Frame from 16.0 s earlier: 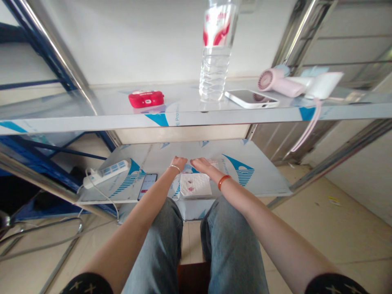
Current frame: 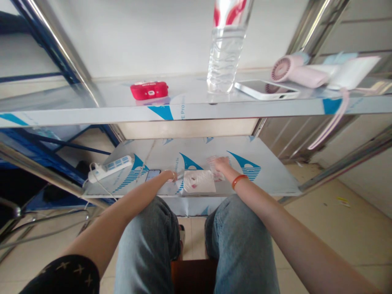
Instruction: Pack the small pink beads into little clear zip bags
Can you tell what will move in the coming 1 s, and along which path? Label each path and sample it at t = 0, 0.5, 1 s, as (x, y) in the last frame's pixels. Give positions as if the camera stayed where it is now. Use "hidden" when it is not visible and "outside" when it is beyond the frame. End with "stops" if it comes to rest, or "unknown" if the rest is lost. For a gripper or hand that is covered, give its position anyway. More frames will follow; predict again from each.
small pink bead: hidden (203, 163) (196, 159)

